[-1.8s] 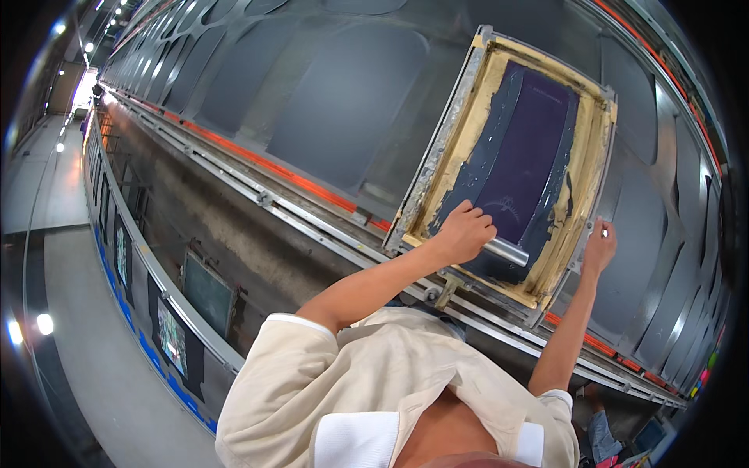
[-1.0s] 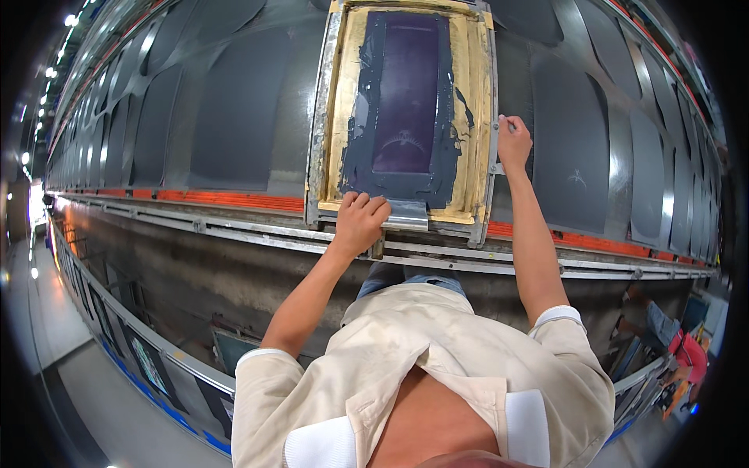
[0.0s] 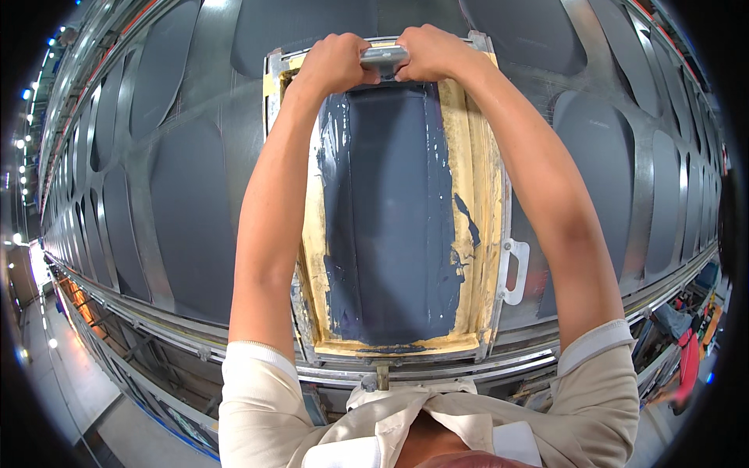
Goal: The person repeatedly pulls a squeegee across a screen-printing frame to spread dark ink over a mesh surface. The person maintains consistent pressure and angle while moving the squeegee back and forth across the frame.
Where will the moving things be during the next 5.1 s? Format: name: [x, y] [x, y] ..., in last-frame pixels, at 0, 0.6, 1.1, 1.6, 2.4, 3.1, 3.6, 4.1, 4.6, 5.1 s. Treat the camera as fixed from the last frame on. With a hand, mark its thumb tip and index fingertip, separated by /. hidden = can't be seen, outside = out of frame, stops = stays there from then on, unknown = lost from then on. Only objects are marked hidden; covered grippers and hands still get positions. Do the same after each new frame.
screen-printing frame with yellow-taped border: [390, 201] [390, 201] [390, 201] [390, 201] [390, 201] [300, 200] [306, 208] stops
metal-handled squeegee: [384, 58] [406, 293] [398, 135] [387, 57] [407, 318] [297, 318] [310, 340] [283, 156] [283, 75] [309, 266]
left hand: [375, 76]/[367, 57] [386, 296]/[386, 295] [381, 151]/[373, 141] [378, 77]/[367, 61] [393, 322]/[392, 316] [291, 320]/[292, 313] [295, 342]/[303, 338] [261, 160]/[269, 148] [275, 96]/[271, 79] [295, 274]/[290, 270]
right hand: [405, 79]/[404, 61] [425, 297]/[426, 290] [419, 147]/[422, 136] [405, 78]/[405, 62] [513, 218]/[532, 205] [407, 223]/[413, 217] [408, 218]/[413, 211] [382, 189]/[397, 165] [298, 93]/[304, 76] [327, 273]/[327, 266]

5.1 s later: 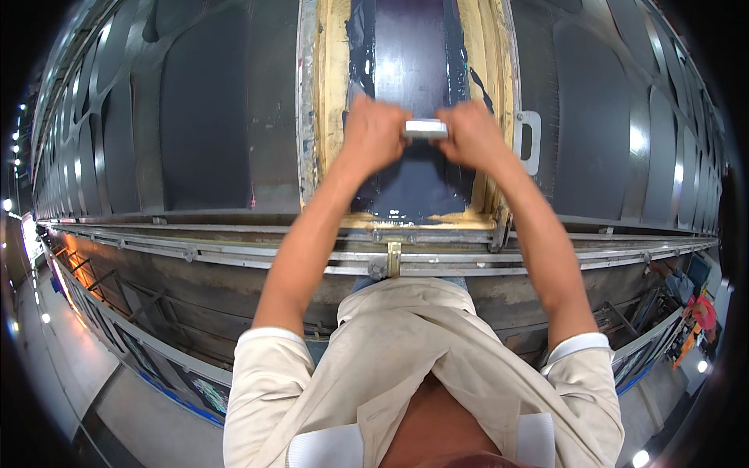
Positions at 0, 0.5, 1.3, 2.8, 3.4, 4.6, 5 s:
screen-printing frame with yellow-taped border: [410, 94] [410, 94] [410, 94] [218, 96] [213, 103] stops
metal-handled squeegee: [424, 129] [423, 65] outside [200, 191] [196, 178] [205, 133] [204, 180]
left hand: [404, 137]/[404, 130] [405, 76]/[400, 67] [405, 7]/outside [200, 197]/[196, 191] [186, 183]/[189, 174] [195, 139]/[192, 134] [195, 180]/[192, 179]
right hand: [440, 139]/[444, 130] [441, 80]/[444, 69] [431, 8]/outside [274, 83]/[284, 81] [275, 93]/[291, 93] [218, 135]/[216, 127] [217, 180]/[212, 174]

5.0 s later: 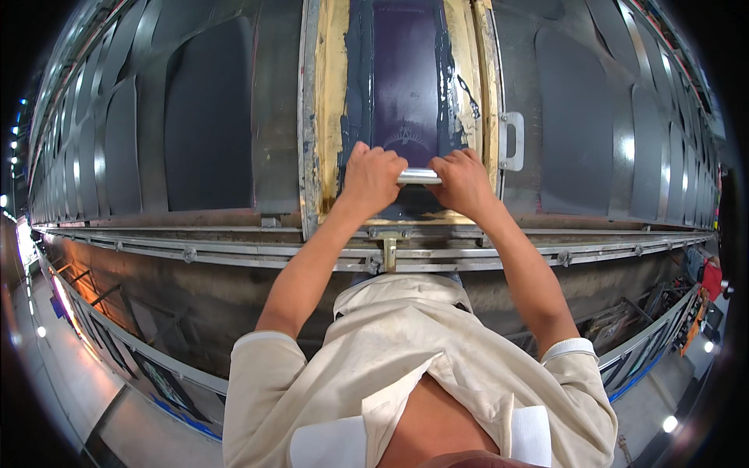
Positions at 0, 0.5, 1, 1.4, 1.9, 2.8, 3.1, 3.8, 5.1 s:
screen-printing frame with yellow-taped border: [403, 88] [403, 88] [403, 88] [403, 88] [410, 97] [219, 108] stops
metal-handled squeegee: [417, 177] outside [415, 20] [413, 187] [419, 189] [197, 216] [192, 148] [210, 11] [215, 8]
left hand: [398, 176]/[397, 173] outside [402, 31]/[398, 25] [397, 185]/[400, 179] [393, 192]/[401, 182] [188, 223]/[190, 213] [183, 151]/[186, 145] [202, 24]/[202, 16] [206, 23]/[205, 14]
right hand: [435, 180]/[437, 172] outside [425, 33]/[428, 24] [426, 191]/[434, 173] [519, 98]/[521, 102] [273, 88]/[286, 86] [279, 102]/[291, 102] [222, 17]/[227, 10] [224, 17]/[228, 8]

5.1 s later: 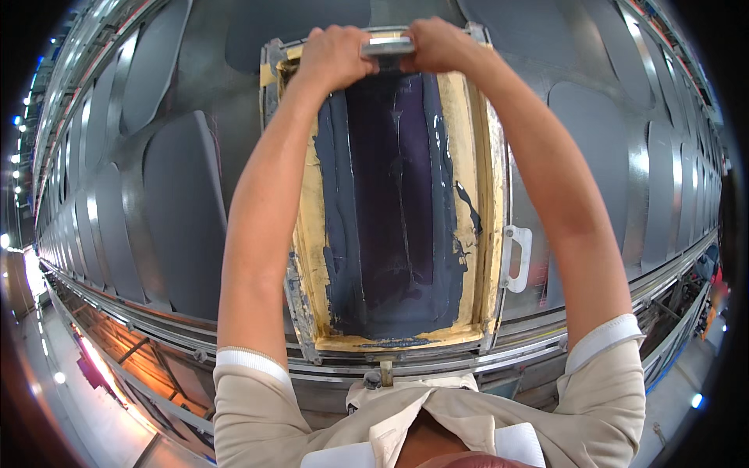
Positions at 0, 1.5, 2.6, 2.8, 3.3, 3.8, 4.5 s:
screen-printing frame with yellow-taped border: [387, 190] [408, 196] [382, 217] [376, 219] [382, 228] [386, 223] [386, 223]
metal-handled squeegee: [387, 48] [364, 316] [382, 349] [379, 362] [382, 372] [382, 125] [360, 251]
left hand: [373, 67]/[367, 52] [356, 322]/[359, 312] [364, 352]/[366, 350] [359, 364]/[364, 363] [362, 372]/[374, 369] [357, 133]/[367, 123] [353, 276]/[343, 266]
right hand: [406, 68]/[406, 55] [501, 217]/[499, 213] [517, 239]/[512, 227] [522, 243]/[516, 229] [519, 246]/[517, 235] [518, 267]/[516, 256] [521, 261]/[518, 249]

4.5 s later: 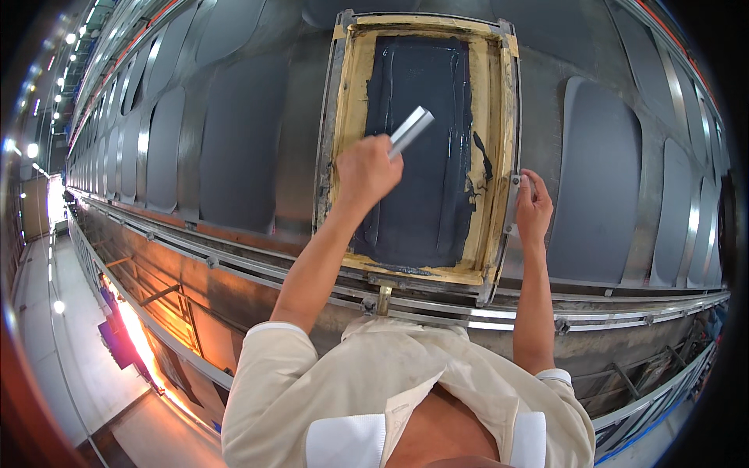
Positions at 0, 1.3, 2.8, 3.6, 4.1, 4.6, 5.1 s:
screen-printing frame with yellow-taped border: [419, 152] [419, 152] [419, 152] [419, 152] [420, 132] [288, 128] [290, 130]
metal-handled squeegee: [400, 138] [430, 29] [432, 28] [419, 231] [410, 227] [245, 225] [258, 175]
left hand: [392, 156]/[386, 150] [413, 37]/[413, 30] [421, 41]/[416, 30] [401, 228]/[409, 215] [382, 223]/[389, 218] [236, 223]/[238, 220] [245, 175]/[249, 171]
right hand: [523, 177]/[522, 173] [450, 43]/[455, 40] [445, 42]/[448, 34] [517, 169]/[530, 162] [526, 150]/[527, 155] [350, 129]/[359, 134] [353, 137]/[365, 141]

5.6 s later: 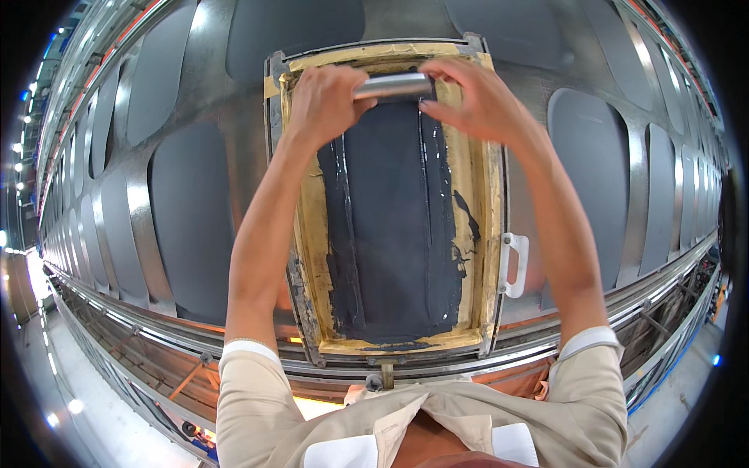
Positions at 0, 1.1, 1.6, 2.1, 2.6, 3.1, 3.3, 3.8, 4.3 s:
screen-printing frame with yellow-taped border: [389, 199] [389, 199] [389, 199] [389, 199] [389, 199] [415, 186] [379, 172] [347, 167] [362, 182]
metal-handled squeegee: [386, 87] [410, 310] [393, 65] [395, 83] [411, 305] [420, 313] [397, 321] [349, 367] [361, 332]
left hand: [370, 100]/[365, 86] [392, 312]/[389, 308] [377, 84]/[367, 68] [381, 103]/[373, 86] [394, 306]/[397, 301] [392, 314]/[399, 308] [367, 326]/[375, 318] [330, 370]/[338, 370] [326, 330]/[342, 326]
right hand: [432, 103]/[431, 75] [429, 309]/[432, 306] [413, 81]/[417, 70] [415, 99]/[415, 86] [428, 304]/[433, 282] [531, 196]/[534, 197] [529, 205]/[531, 202] [524, 196]/[521, 196] [524, 200]/[527, 198]

